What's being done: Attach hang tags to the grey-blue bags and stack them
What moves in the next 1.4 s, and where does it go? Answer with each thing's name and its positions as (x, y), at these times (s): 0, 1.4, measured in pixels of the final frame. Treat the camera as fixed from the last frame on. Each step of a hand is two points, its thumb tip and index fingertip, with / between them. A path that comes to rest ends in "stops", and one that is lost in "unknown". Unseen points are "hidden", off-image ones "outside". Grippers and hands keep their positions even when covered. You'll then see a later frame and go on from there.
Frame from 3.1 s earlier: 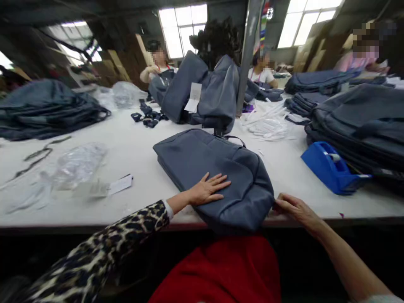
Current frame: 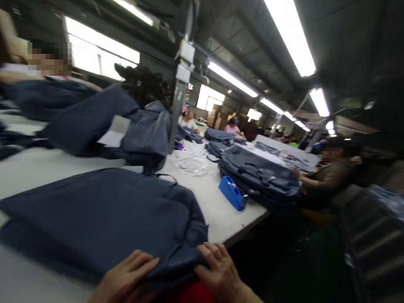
grey-blue bag: (110, 226) (152, 248)
right hand: (197, 270)/(195, 270) (192, 261)/(187, 235)

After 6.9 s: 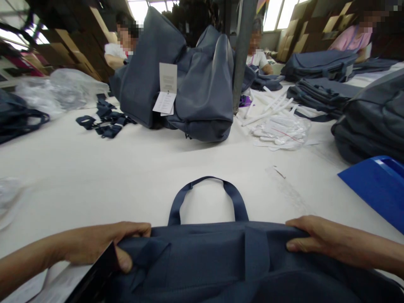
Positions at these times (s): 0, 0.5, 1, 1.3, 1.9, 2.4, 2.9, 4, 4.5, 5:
grey-blue bag: (221, 271) (199, 273) (199, 290) outside (217, 254) (223, 268) (218, 279) (223, 271) (217, 238) (217, 238)
bunch of paper hang tags: hidden outside (131, 246) (135, 222) (160, 176) (170, 168) stops

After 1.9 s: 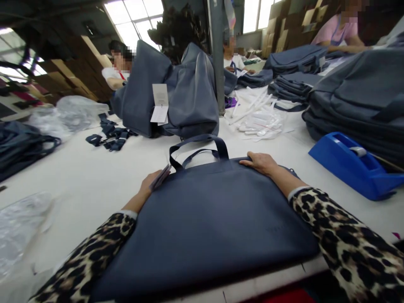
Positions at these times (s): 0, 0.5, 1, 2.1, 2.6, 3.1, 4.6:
grey-blue bag: (211, 226) (213, 229) (208, 232) (213, 229) (202, 209) stops
bunch of paper hang tags: (161, 177) (168, 169) stops
left hand: (167, 177)/(166, 176) (180, 209)/(182, 190) (183, 220)/(181, 198) (184, 220)/(184, 198) (187, 228)/(182, 200) (191, 252)/(189, 219) (249, 198)/(251, 186)
right hand: (238, 163)/(247, 163) (238, 164)/(246, 162) (241, 179)/(240, 160) (250, 201)/(246, 179) (245, 226)/(232, 210) unknown

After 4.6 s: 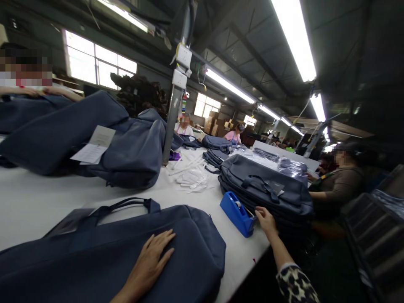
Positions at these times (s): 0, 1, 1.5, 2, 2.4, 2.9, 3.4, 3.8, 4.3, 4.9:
right hand: (255, 209)/(255, 209) (244, 208)/(245, 205) (237, 213)/(237, 210) (236, 214)/(233, 209) (233, 212)/(235, 210) (234, 211)/(235, 209) (236, 208)/(238, 207) (241, 209)/(239, 206) stops

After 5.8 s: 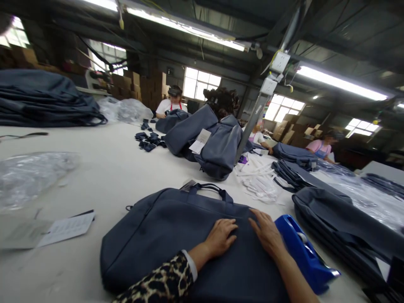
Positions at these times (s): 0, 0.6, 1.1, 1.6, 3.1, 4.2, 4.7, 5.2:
grey-blue bag: (196, 244) (203, 249) (205, 234) (204, 257) (191, 258) stops
bunch of paper hang tags: (189, 186) hidden hidden hidden (192, 199) (199, 203) (199, 198) (206, 200)
left hand: (234, 239)/(238, 229) (212, 209)/(209, 198) (215, 210)/(205, 202) (212, 239)/(210, 226) (196, 220)/(198, 218) (184, 194)/(186, 194) (186, 196)/(189, 197) (188, 200)/(190, 202)
right hand: (253, 222)/(251, 212) (240, 230)/(241, 216) (239, 253)/(240, 234) (233, 233)/(238, 225) (192, 217)/(191, 207) (207, 201)/(206, 202) (208, 200)/(208, 201) (215, 200)/(218, 202)

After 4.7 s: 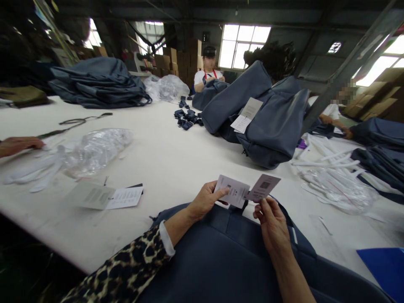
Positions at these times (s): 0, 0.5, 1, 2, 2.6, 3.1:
bunch of paper hang tags: (245, 191) (254, 196) (253, 199) (233, 229) (225, 233) (229, 234)
left hand: (233, 190)/(233, 190) (236, 196)/(237, 198) (240, 214)/(246, 214) (240, 208)/(236, 216) (232, 218)/(233, 214) (235, 225)/(237, 212)
right hand: (262, 200)/(261, 199) (271, 200)/(273, 203) (262, 202)/(260, 199) (246, 220)/(241, 213) (236, 230)/(233, 219) (251, 201)/(248, 200)

